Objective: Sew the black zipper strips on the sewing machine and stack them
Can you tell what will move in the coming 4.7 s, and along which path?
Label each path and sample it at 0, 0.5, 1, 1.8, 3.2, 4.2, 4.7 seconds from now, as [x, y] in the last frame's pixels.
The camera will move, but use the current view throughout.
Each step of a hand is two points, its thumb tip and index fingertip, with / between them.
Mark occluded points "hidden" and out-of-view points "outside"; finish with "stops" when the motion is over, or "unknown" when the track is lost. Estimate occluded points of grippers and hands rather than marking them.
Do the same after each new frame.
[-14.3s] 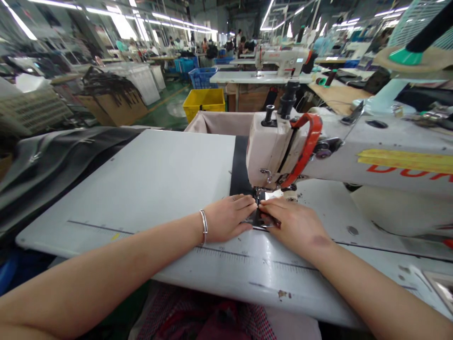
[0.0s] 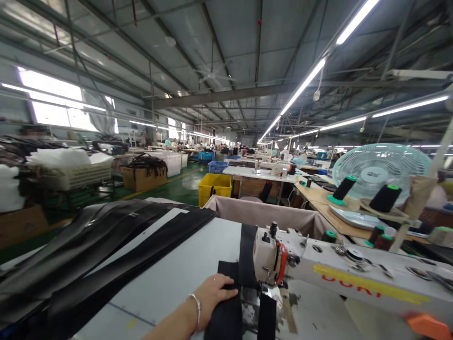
black fabric strip: [226, 310] [225, 316] [225, 322] outside outside outside outside
black zipper with metal pull: hidden hidden [264, 327] outside outside outside outside
small metal thread snips: hidden hidden hidden hidden hidden [286, 304] [283, 291]
left hand: [224, 325]/[237, 294] [228, 319]/[239, 292] [228, 319]/[239, 291] outside/[269, 330] outside/[267, 318] [245, 270]/[247, 267] unknown

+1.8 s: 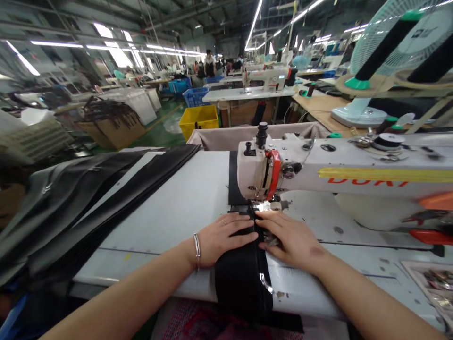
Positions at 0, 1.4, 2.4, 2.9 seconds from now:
black fabric strip: [238, 269] [242, 272] [241, 261] [241, 261]
black zipper with metal pull: [265, 269] [266, 271] [263, 256] [263, 256]
small metal thread snips: hidden hidden [275, 211] [273, 200]
left hand: [237, 249]/[258, 235] [235, 247]/[257, 225] [233, 192]/[236, 189] unknown
right hand: [265, 244]/[257, 224] [265, 238]/[257, 222] [267, 215]/[269, 210] [259, 201]/[259, 200]

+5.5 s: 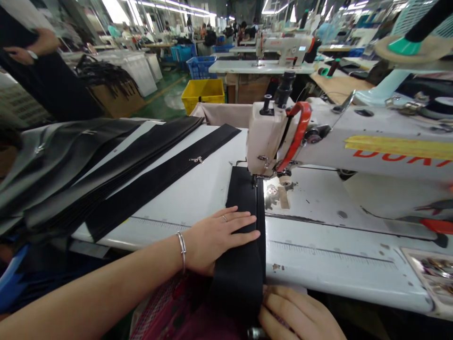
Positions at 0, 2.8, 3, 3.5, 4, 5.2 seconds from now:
black fabric strip: [242, 250] [240, 252] [235, 241] [240, 226] [242, 201] [241, 170]
black zipper with metal pull: [261, 241] [259, 242] [257, 237] [261, 221] [261, 208] [256, 190]
small metal thread snips: hidden [271, 189] [274, 302] [266, 295] [266, 288] [265, 217]
left hand: [225, 274]/[261, 235] [235, 272]/[233, 274] [228, 233]/[250, 216] [227, 235]/[259, 216] [227, 233]/[260, 213] [251, 218]/[257, 201]
right hand: [276, 316]/[258, 309] [269, 199]/[270, 192] [282, 291]/[256, 261] [272, 280]/[256, 266] [275, 269]/[258, 260] [268, 211]/[259, 202]

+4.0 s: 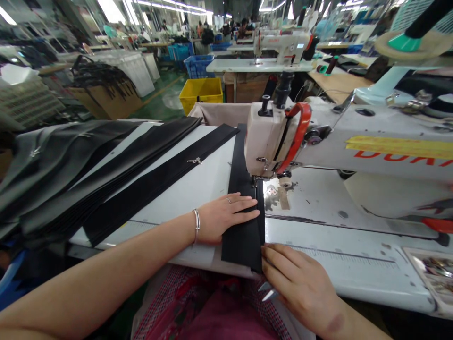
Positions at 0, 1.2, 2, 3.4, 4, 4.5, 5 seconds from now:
black fabric strip with zipper: [166, 178] [166, 178] [166, 178] [261, 241] [283, 251] [275, 246] [279, 251]
black fabric strip: [242, 203] [240, 171] [239, 159] stops
black zipper with metal pull: [261, 210] [256, 191] [255, 186] hidden hidden hidden hidden
black fabric strip: hidden hidden hidden [122, 164] [195, 234] [226, 245] [237, 245]
small metal thread snips: [268, 292] [266, 218] [261, 203] hidden hidden [266, 230] [270, 233]
left hand: [228, 236]/[260, 214] [251, 220]/[257, 202] [252, 208]/[256, 195] [127, 170]/[122, 168] [170, 265]/[200, 253] [229, 207]/[247, 198] [236, 223]/[259, 211]
right hand: [276, 272]/[259, 263] [268, 212]/[259, 203] [267, 203]/[259, 189] [281, 230]/[282, 215] [280, 258]/[272, 246] [265, 228]/[258, 211] [267, 229]/[261, 211]

